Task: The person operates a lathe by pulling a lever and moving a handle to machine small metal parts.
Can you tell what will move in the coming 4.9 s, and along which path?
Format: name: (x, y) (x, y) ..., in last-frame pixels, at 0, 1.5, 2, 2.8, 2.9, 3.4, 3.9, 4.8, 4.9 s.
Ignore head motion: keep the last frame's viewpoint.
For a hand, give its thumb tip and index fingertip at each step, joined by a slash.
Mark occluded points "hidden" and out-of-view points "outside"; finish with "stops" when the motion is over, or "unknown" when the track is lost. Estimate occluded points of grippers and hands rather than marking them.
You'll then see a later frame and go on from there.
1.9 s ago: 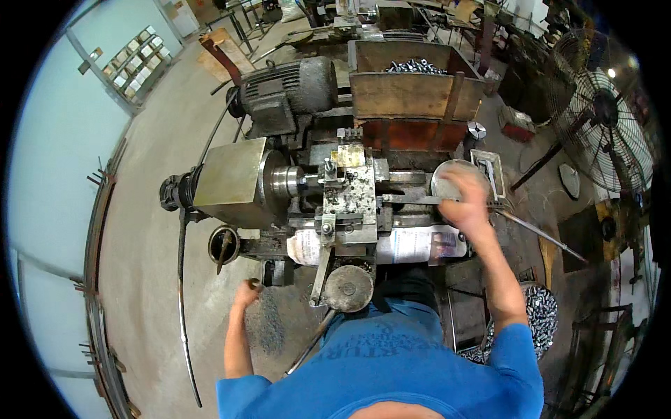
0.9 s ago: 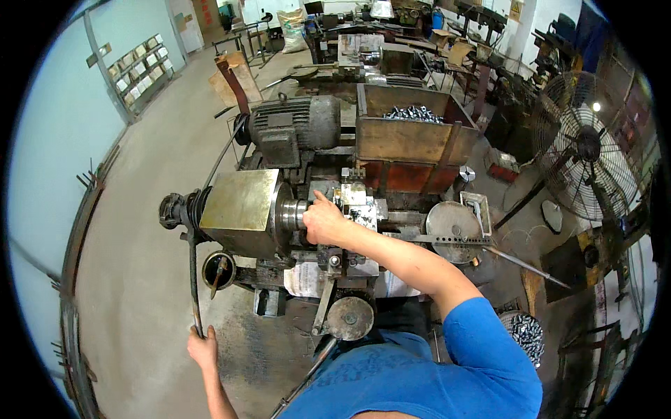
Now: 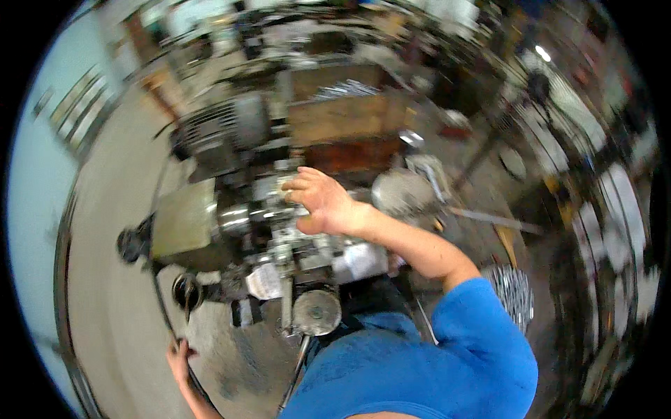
long curved steel clamping lever: (175, 340) (181, 346) (190, 362) (145, 342) (155, 354) stops
straight steel feed lever: (495, 220) (495, 220) (495, 220) (495, 220) (495, 220) (493, 217) (471, 276) (495, 222) (497, 215)
lathe carriage with tool post: (304, 239) (304, 239) (304, 239) (304, 239) (304, 239) (307, 216) (291, 221) stops
short black switch handle: (231, 314) (231, 314) (231, 314) (231, 314) (231, 314) (219, 308) (231, 311) stops
small cylindrical metal part: hidden (398, 220) (258, 209) stops
left hand: (183, 340)/(184, 339) (185, 337)/(184, 337) (199, 362)/(190, 362) (150, 346)/(143, 341) (181, 338)/(172, 336) (228, 317)/(224, 313) (236, 348)/(232, 344) (251, 291)/(245, 289) (251, 287)/(246, 287)
right hand: (304, 220)/(293, 202) (412, 233)/(397, 220) (268, 222)/(268, 214) (269, 222)/(262, 213) (302, 219)/(292, 206) (477, 217)/(478, 199) (465, 281)/(472, 274) (476, 221)/(480, 220) (475, 216)/(481, 210)

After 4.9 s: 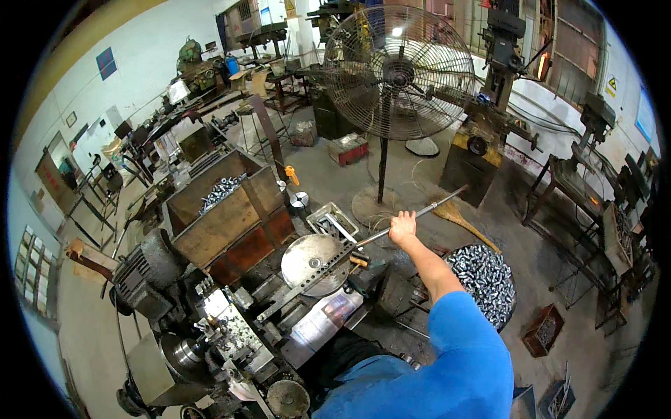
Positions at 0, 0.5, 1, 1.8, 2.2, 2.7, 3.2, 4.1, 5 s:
long curved steel clamping lever: (124, 351) (124, 351) outside outside outside outside outside outside outside
short black switch handle: outside outside outside outside outside outside outside hidden (249, 418)
small cylindrical metal part: hidden hidden hidden hidden hidden hidden (405, 266) (197, 342) (203, 348)
left hand: (248, 398)/(245, 400) outside outside outside outside outside outside outside outside
right hand: (394, 232)/(397, 222) (302, 285)/(286, 265) (217, 358)/(212, 354) (221, 282)/(197, 262) (398, 295)/(399, 281) (439, 267)/(443, 262) (410, 271)/(406, 267) (206, 352)/(207, 345) outside

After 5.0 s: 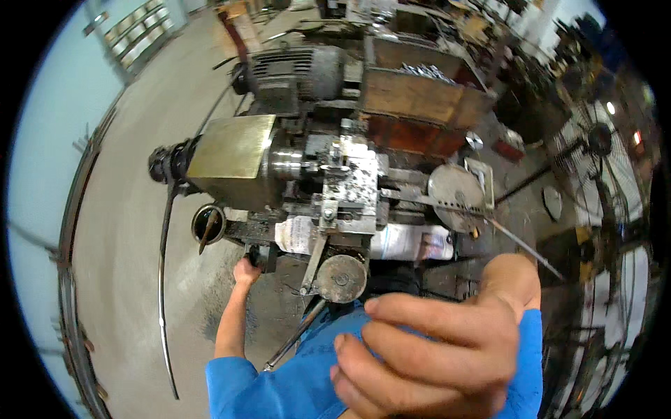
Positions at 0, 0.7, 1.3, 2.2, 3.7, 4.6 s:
long curved steel clamping lever: (161, 288) (161, 288) (161, 288) (161, 288) (163, 273) (220, 257)
straight steel feed lever: (524, 246) (526, 247) (486, 311) (524, 233) (530, 237) (530, 237)
lathe carriage with tool post: (350, 189) (328, 190) (322, 184) (317, 189) (351, 185) (351, 185)
small cylindrical metal part: (310, 166) (310, 166) (310, 166) hidden (355, 102) hidden
left hand: (252, 268)/(245, 262) (214, 297)/(211, 293) (226, 272)/(230, 274) (249, 263)/(243, 264) (191, 266)/(191, 266) (177, 254)/(176, 264)
right hand: (375, 357)/(356, 358) (509, 232)/(515, 216) (475, 304)/(482, 304) (514, 232)/(521, 230) (366, 134)/(362, 116) (501, 306)/(505, 305)

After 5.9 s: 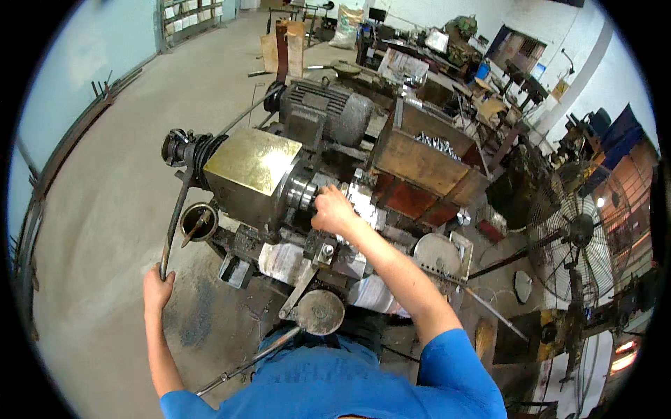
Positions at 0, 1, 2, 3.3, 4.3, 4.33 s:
long curved steel clamping lever: (164, 267) (170, 208) (128, 233) (130, 260) stops
straight steel feed lever: (496, 312) (496, 312) (496, 312) (442, 366) (491, 312) (493, 314)
lathe carriage with tool post: (351, 230) (351, 230) (351, 230) (322, 226) (322, 232) (326, 232)
small cylindrical metal part: (318, 199) (289, 197) (318, 202) (300, 200) stops
left hand: (172, 274)/(161, 269) (163, 264)/(152, 264) (134, 234)/(131, 225) (208, 279)/(206, 271) (225, 275)/(217, 270) (226, 275)/(218, 270)
right hand: (319, 219)/(322, 209) (308, 215)/(311, 209) (335, 197)/(335, 189) (434, 357)/(443, 355) (478, 308)/(487, 301) (477, 310)/(487, 301)

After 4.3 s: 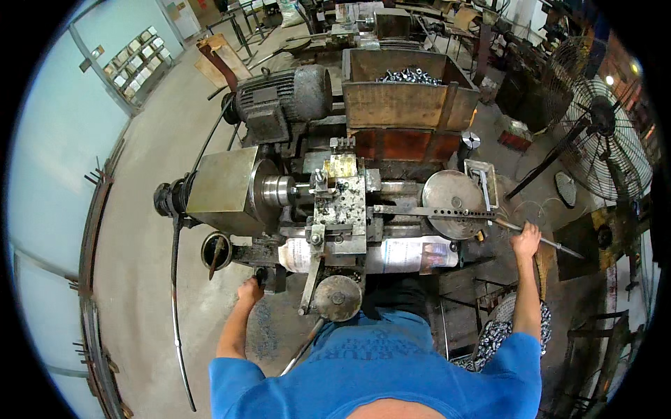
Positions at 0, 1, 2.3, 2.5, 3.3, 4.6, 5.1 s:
long curved steel clamping lever: (174, 309) (197, 300) (177, 269) (178, 277) (194, 291) (166, 305) (174, 310)
small cylindrical metal part: hidden hidden hidden hidden (470, 230) (315, 180) (303, 190)
left hand: (263, 286)/(255, 284) (205, 302)/(196, 310) (197, 283)/(196, 285) (193, 282)/(193, 286) (203, 291)/(204, 294) (166, 306)/(164, 303) (257, 287)/(256, 280)
right hand: (519, 236)/(527, 223) (304, 209)/(303, 202) (506, 321)/(511, 319) (504, 315)/(509, 313) (469, 257)/(466, 241) (306, 195)/(304, 186) (480, 211)/(477, 192)

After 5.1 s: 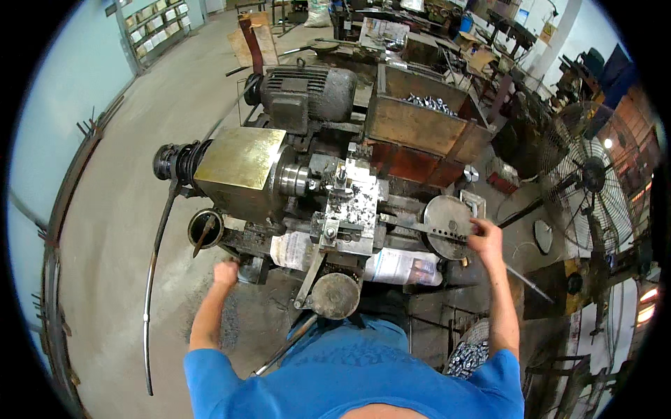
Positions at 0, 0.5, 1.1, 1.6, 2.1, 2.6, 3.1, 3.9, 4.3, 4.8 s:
long curved steel clamping lever: (150, 278) (150, 278) (150, 278) (150, 278) (150, 278) (172, 278) (180, 254) hidden hidden hidden
straight steel feed lever: (521, 278) (504, 299) (471, 331) (515, 276) stops
lathe carriage with tool post: (351, 206) (343, 211) (340, 212) (339, 215) (361, 205) stops
short black switch handle: (233, 260) (238, 262) (242, 266) (249, 265) (248, 268) (248, 268) hidden hidden hidden hidden
small cylindrical metal part: (316, 184) (316, 184) (316, 184) (316, 184) (316, 184) (306, 181) (417, 84) hidden hidden hidden
small cylindrical metal part: hidden hidden hidden hidden hidden hidden hidden hidden (473, 330) (381, 236)
left hand: (240, 273)/(240, 266) (225, 297)/(221, 292) (238, 274)/(233, 266) (253, 270)/(244, 271) (235, 281)/(232, 277) (183, 278)/(171, 285) (187, 261)/(186, 263) (219, 235)/(216, 234) (231, 222)/(227, 219) (335, 216)/(336, 213)
right hand: (475, 238)/(475, 221) (494, 299)/(500, 295) (462, 328)/(473, 325) (505, 276)/(512, 269) (458, 245)/(467, 224) (314, 201)/(315, 195) (401, 128)/(407, 104) (477, 333)/(482, 335) (471, 329)/(475, 329) (383, 263)/(384, 252)

